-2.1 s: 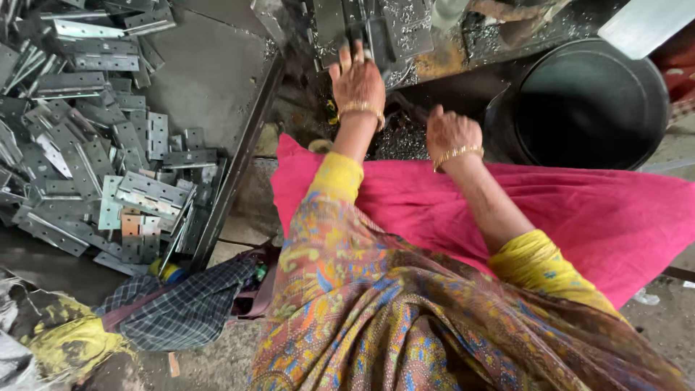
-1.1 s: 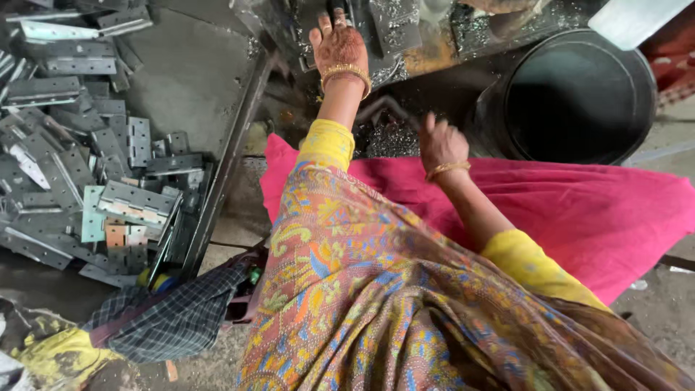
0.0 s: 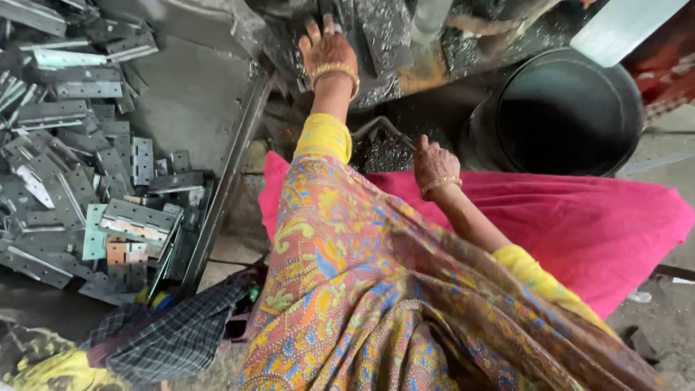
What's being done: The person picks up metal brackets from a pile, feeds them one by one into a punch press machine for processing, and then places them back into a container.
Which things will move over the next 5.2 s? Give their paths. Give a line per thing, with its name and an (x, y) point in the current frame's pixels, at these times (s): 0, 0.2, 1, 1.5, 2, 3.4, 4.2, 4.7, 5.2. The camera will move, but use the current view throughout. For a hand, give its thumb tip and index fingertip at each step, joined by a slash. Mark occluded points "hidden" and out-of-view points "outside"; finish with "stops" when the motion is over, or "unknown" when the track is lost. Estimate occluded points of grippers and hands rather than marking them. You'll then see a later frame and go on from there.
bent metal lever handle: (393, 130) (393, 133) (393, 111) (392, 117) (391, 131) (393, 141) (390, 138) (387, 132) (385, 136)
steel hinge bracket: (323, 11) (322, 14) (336, 16) (335, 38) (331, 38) (334, 45) (329, 41) (325, 34) (321, 35)
left hand: (333, 46)/(331, 28) (334, 54)/(332, 30) (358, 51)/(359, 30) (353, 73)/(346, 71) (349, 83)/(341, 78) (341, 91)/(339, 81) (340, 86)/(336, 72) (330, 71)/(326, 58) (331, 77)/(329, 58)
right hand: (418, 152)/(424, 145) (423, 159)/(425, 145) (409, 117)/(418, 104) (415, 121)/(421, 115) (419, 152)/(424, 149) (414, 167)/(422, 158) (411, 165)/(417, 156) (409, 157)/(417, 150) (418, 162)/(420, 155)

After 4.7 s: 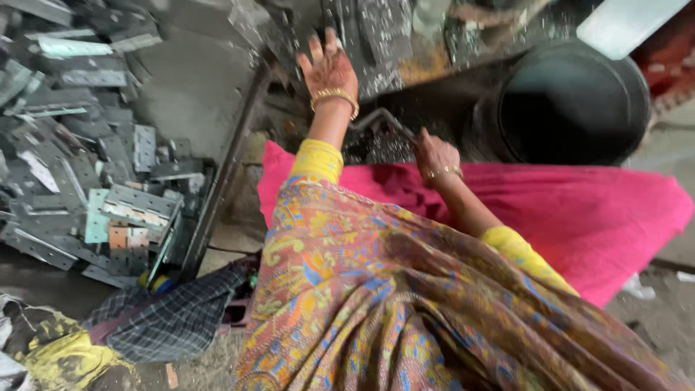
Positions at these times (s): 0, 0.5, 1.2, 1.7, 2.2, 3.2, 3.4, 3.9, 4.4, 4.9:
bent metal lever handle: (393, 122) (391, 126) (390, 121) (383, 116) (389, 114) (391, 118) (396, 118) (405, 115) (407, 118) (404, 126)
steel hinge bracket: (333, 20) (330, 21) (285, 65) hidden hidden hidden hidden (254, 83) stops
steel hinge bracket: hidden hidden hidden hidden hidden (195, 128) (196, 96) (347, 9) (349, 29) (350, 36)
left hand: (337, 58)/(334, 45) (339, 64)/(337, 45) (308, 85)/(299, 66) (234, 113)/(218, 117) (192, 217)/(186, 205) (199, 137)/(189, 128) (203, 116)/(193, 101) (363, 45)/(356, 26) (373, 69)/(367, 57) (360, 64)/(355, 55)
right hand: (415, 147)/(423, 140) (424, 152)/(426, 145) (423, 152)/(432, 143) (416, 146)/(424, 131) (420, 148)/(430, 137) (424, 149)/(431, 140) (425, 154)/(434, 131) (433, 137)/(441, 130) (429, 145)/(438, 136) (427, 153)/(436, 144)

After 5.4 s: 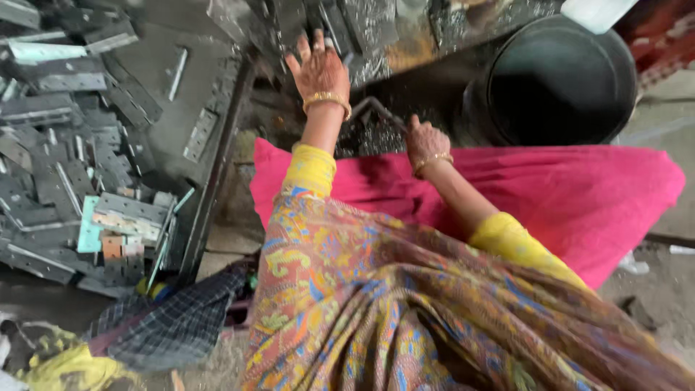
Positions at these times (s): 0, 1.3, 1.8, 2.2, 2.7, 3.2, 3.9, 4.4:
bent metal lever handle: (382, 111) (385, 113) (382, 105) (381, 101) (382, 108) (386, 96) (386, 115) (387, 119)
steel hinge bracket: (319, 22) (319, 16) (318, 1) outside outside outside (324, 16) (327, 25)
left hand: (340, 68)/(330, 54) (329, 57)/(327, 48) (325, 48)/(323, 32) (325, 41)/(323, 22) (343, 40)/(325, 21) (352, 22)/(344, 10) (335, 58)/(329, 51) (333, 60)/(330, 58)
right hand: (413, 128)/(417, 125) (415, 133)/(418, 126) (415, 134)/(419, 127) (415, 135)/(419, 124) (410, 128)/(415, 123) (413, 120)/(416, 108) (419, 138)/(420, 134) (420, 144)/(423, 139)

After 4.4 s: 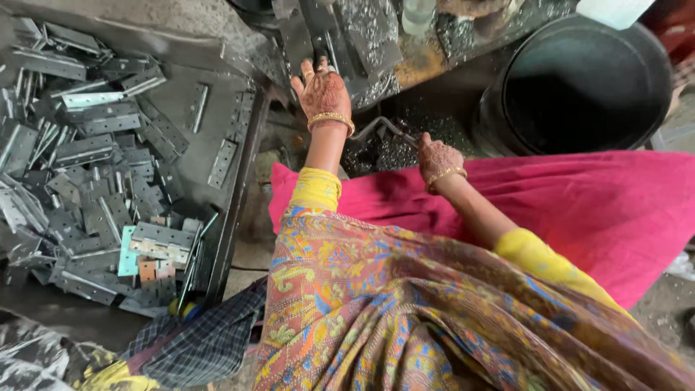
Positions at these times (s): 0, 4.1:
bent metal lever handle: (391, 127) (387, 78)
steel hinge bracket: (324, 43) (222, 128)
left hand: (332, 76)/(330, 74) (227, 136)/(208, 133)

